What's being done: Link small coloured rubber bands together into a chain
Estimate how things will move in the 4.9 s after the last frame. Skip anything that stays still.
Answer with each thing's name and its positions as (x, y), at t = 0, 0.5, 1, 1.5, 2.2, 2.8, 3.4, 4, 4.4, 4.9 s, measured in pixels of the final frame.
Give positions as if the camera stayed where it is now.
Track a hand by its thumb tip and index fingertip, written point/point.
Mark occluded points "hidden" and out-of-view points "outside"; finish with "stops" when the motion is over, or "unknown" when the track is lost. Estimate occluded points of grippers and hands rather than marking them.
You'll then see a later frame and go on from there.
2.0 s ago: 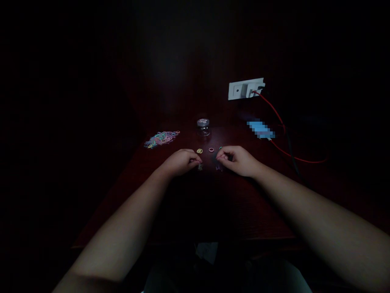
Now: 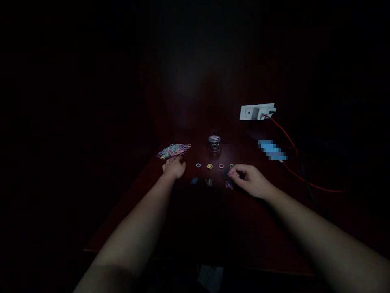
purple paper clips: hidden hidden (194, 156) (225, 170) (226, 173) stops
left hand: (185, 162)/(181, 158) (188, 159)/(182, 156) (195, 158)/(195, 157) (221, 174)/(223, 170) stops

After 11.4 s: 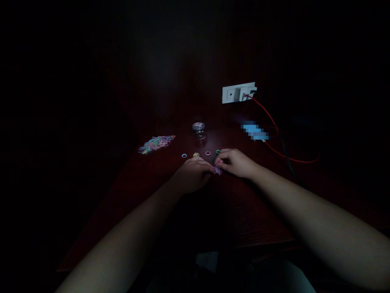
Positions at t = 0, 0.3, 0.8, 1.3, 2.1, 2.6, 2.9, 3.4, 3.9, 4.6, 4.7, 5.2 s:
left hand: (209, 175)/(218, 174) (208, 175)/(217, 173) (209, 178)/(219, 173) (181, 155)/(182, 153) (170, 150)/(159, 148) (164, 151)/(163, 151) (164, 152)/(163, 151) (169, 154)/(166, 150) (169, 153)/(169, 154) (165, 151)/(164, 150) (167, 152)/(167, 149) (167, 151)/(167, 146)
right hand: (218, 164)/(216, 167) (219, 164)/(216, 166) (218, 171)/(216, 169) (232, 147)/(226, 149) (229, 148)/(225, 150) (227, 149)/(223, 152) (227, 149)/(223, 152) (226, 150)/(222, 152) stops

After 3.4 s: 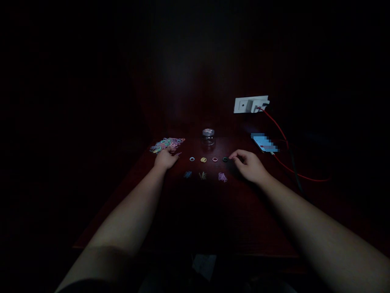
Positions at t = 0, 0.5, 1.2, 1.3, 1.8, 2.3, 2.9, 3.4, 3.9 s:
left hand: (178, 156)/(175, 152) (178, 155)/(177, 156) (175, 153)/(173, 152) (176, 154)/(176, 151) (176, 153)/(176, 148) (155, 156)/(154, 150) (154, 152)/(154, 151) (156, 152)/(155, 150) (159, 152)/(157, 151)

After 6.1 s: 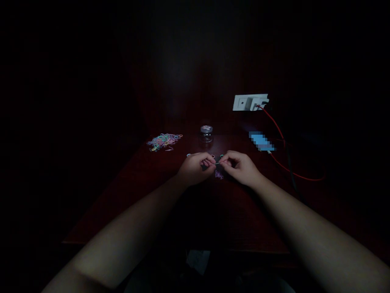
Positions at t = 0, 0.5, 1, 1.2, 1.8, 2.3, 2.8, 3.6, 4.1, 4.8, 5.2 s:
green paper clip: (218, 164) (217, 166) (218, 167) (219, 167) (218, 167) (216, 166) (214, 164) (200, 171) stops
left hand: (214, 167)/(215, 165) (214, 168)/(214, 168) (216, 169)/(216, 168) (217, 168)/(217, 169) (216, 168)/(216, 169) (210, 166)/(211, 167) (207, 163)/(208, 163) (200, 168)/(202, 170) (198, 168)/(202, 168) (195, 170)/(200, 168) (191, 154)/(192, 153)
right hand: (221, 164)/(220, 165) (221, 163)/(221, 167) (220, 168)/(221, 169) (221, 170)/(221, 170) (220, 169)/(220, 170) (221, 169)/(221, 170) (220, 165)/(221, 169) (223, 157)/(223, 164) stops

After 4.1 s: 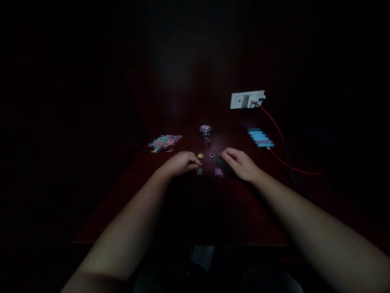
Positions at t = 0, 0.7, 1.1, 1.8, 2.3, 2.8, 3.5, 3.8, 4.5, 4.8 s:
lilac paper clip: hidden hidden hidden hidden (174, 151) (203, 149) (217, 161) (217, 162) (218, 163) (218, 166)
left hand: (199, 167)/(202, 166) (196, 169)/(201, 166) (191, 154)/(192, 152) (175, 154)/(174, 146) (174, 153)/(174, 149) (199, 149)/(197, 147) (216, 162)/(210, 159) (215, 164)/(214, 160) (215, 166)/(217, 166) (215, 167)/(216, 168)

